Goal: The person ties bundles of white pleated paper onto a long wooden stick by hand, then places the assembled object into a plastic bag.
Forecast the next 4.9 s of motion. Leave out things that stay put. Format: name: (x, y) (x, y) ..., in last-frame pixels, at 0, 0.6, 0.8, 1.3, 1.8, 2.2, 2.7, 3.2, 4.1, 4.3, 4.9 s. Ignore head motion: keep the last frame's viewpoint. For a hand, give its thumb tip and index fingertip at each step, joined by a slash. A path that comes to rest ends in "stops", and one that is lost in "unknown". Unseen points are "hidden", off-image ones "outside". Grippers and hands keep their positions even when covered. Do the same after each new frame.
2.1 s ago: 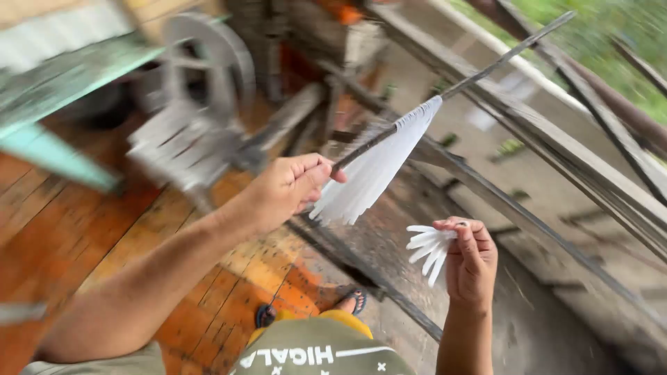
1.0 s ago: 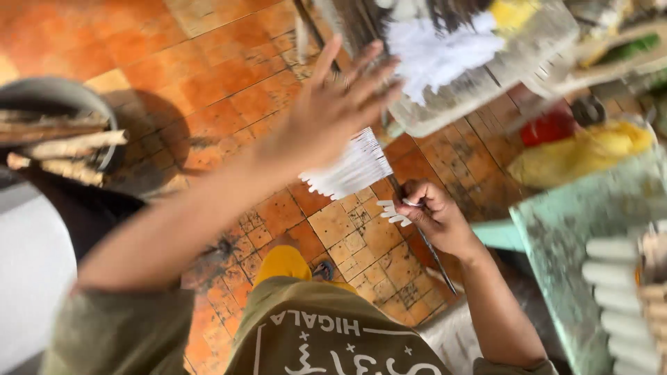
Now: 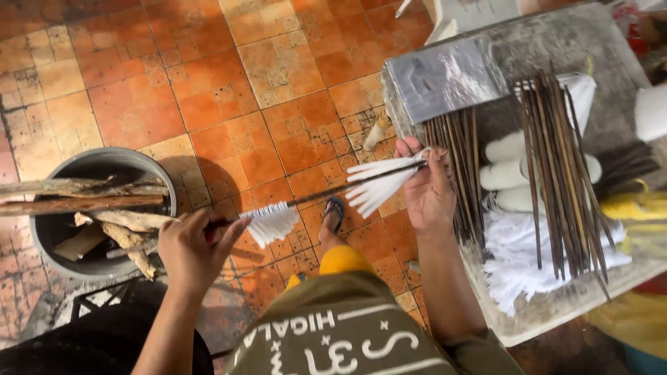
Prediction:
long dark wooden stick: (292, 203) outside outside outside outside outside outside outside outside outside outside
large bundle of white strips: (271, 224) (295, 7) outside outside outside outside outside outside outside outside outside
small bundle of white strips: (381, 181) outside outside hidden hidden hidden hidden hidden hidden hidden hidden
left hand: (247, 223)/(225, 228) (274, 2)/(254, 13) outside outside outside outside outside outside outside outside outside
right hand: (436, 154)/(430, 156) outside outside outside outside outside outside outside outside outside outside

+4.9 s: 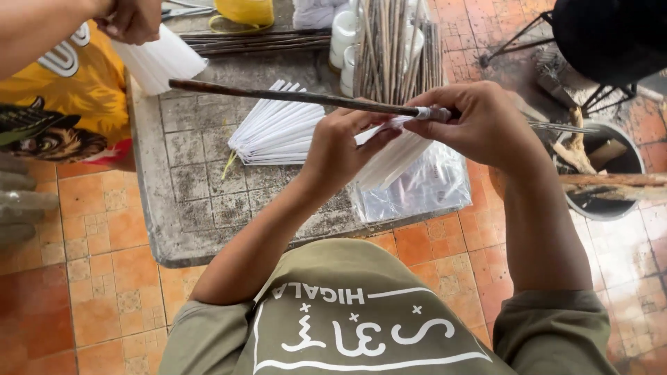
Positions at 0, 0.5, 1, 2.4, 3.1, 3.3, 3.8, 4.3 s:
long dark wooden stick: (396, 109) (415, 112) (400, 115) (408, 131) (403, 128) (399, 128) stops
large bundle of white strips: (396, 149) (417, 148) (408, 150) (399, 160) (392, 158) (388, 159) (386, 157) (382, 159)
left hand: (397, 134)/(392, 119) (400, 129)/(402, 124) (403, 137)/(400, 124) (390, 144)/(385, 134) (376, 144)/(378, 130) (376, 149)/(387, 119) (376, 143)/(372, 139) (385, 145)/(382, 122)
right hand: (407, 126)/(405, 117) (434, 132)/(430, 127) (420, 133)/(419, 128) (424, 143)/(419, 129) (418, 142)/(411, 131) (417, 139)/(410, 132) (415, 145)/(411, 128) (414, 139)/(406, 129)

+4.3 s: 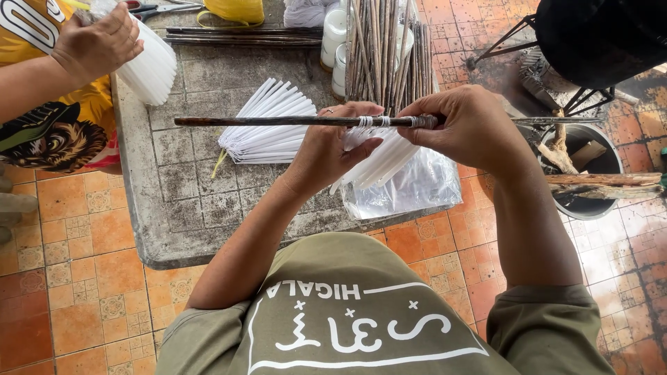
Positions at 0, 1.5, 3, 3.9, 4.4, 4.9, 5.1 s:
long dark wooden stick: (392, 122) (391, 122) (390, 124) (389, 118) (368, 117) (361, 118) (363, 119)
left hand: (381, 138)/(378, 115) (373, 137)/(368, 131) (375, 141)/(370, 132) (365, 136)/(361, 129) (391, 174)/(367, 90) (365, 144)/(364, 135) (351, 145)/(352, 131)
right hand: (410, 131)/(402, 121) (407, 133)/(397, 121) (406, 136)/(401, 125) (402, 131)/(398, 115) (381, 146)/(385, 130) (392, 135)/(391, 125) (396, 138)/(393, 129)

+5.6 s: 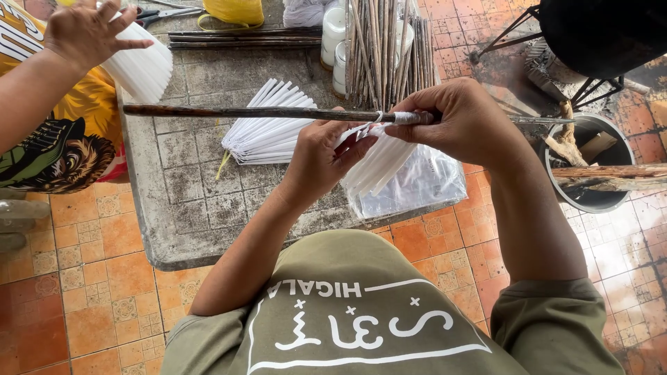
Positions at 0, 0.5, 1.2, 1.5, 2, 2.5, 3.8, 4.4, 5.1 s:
large bundle of white strips: (377, 156) (374, 157) (371, 158) (372, 157) (371, 153) (372, 154) (369, 152) (367, 148) (363, 150)
left hand: (373, 134)/(373, 120) (375, 144)/(365, 127) (374, 140)/(367, 129) (372, 137)/(365, 133) (373, 142)/(363, 127) (364, 136)/(361, 125) (364, 137)/(359, 125) (357, 127)/(358, 124) (359, 136)/(352, 120)
right hand: (397, 133)/(392, 125) (392, 135)/(389, 129) (388, 136)/(384, 125) (383, 135)/(382, 122) (388, 130)/(387, 119) (389, 133)/(383, 121) (386, 132)/(380, 121) (384, 129)/(381, 110) (389, 127)/(383, 117)

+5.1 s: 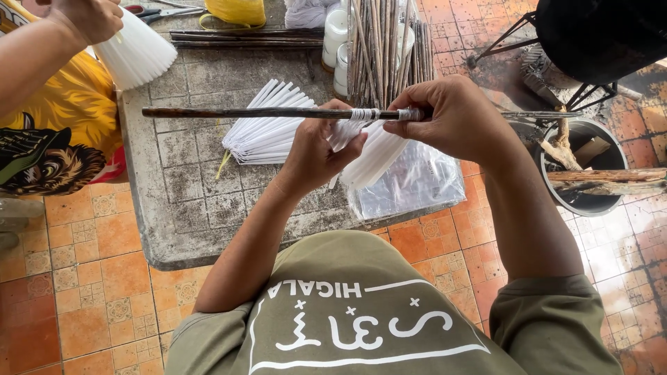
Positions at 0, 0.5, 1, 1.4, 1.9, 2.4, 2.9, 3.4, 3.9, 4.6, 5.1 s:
left hand: (364, 135)/(358, 119) (363, 134)/(357, 125) (368, 139)/(356, 122) (361, 135)/(351, 130) (365, 138)/(354, 133) (364, 137)/(347, 140) (367, 132)/(364, 121) (364, 131)/(359, 127) (375, 132)/(374, 105) (385, 136)/(377, 113) (364, 132)/(365, 119)
right hand: (394, 127)/(389, 117) (393, 134)/(387, 117) (393, 127)/(388, 117) (395, 128)/(388, 117) (378, 134)/(373, 121) (374, 127)/(385, 126) (392, 123)/(387, 113) (393, 131)/(393, 115) (404, 127)/(403, 111) (396, 126)/(392, 114) (396, 130)/(390, 122)

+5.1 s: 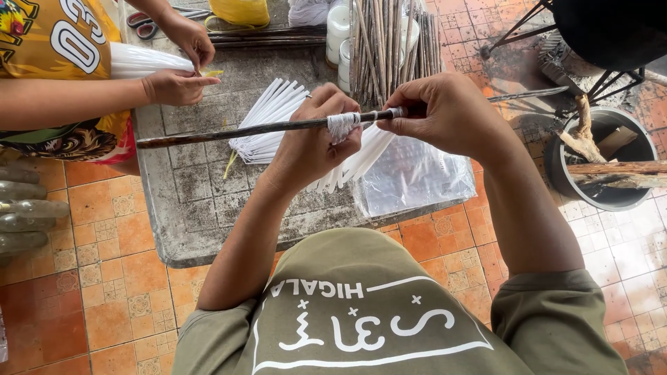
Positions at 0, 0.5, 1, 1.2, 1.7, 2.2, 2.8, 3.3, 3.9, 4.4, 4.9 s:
long dark wooden stick: (365, 118) (351, 115) (348, 117) (344, 118) (344, 117) (333, 121) (330, 120) (327, 115) (323, 108) stops
large bundle of white strips: (353, 150) (343, 157) (343, 161) (344, 159) (345, 158) (340, 160) (344, 156) (343, 153) (337, 146) stops
left hand: (358, 129)/(359, 116) (372, 125)/(371, 106) (366, 124)/(364, 105) (363, 125)/(362, 107) (365, 123)/(364, 107) (357, 129)/(356, 114) (357, 123)/(355, 109) (352, 118)/(352, 108) (345, 111)/(342, 98) stops
right hand: (389, 126)/(384, 118) (418, 111)/(432, 90) (368, 146)/(375, 131) (372, 138)/(374, 130) (368, 146)/(382, 124) (370, 139)/(378, 136) (374, 146)/(379, 146) (371, 161)/(374, 159) (369, 174)/(361, 166) (366, 169)/(361, 160) (366, 165)/(358, 160)

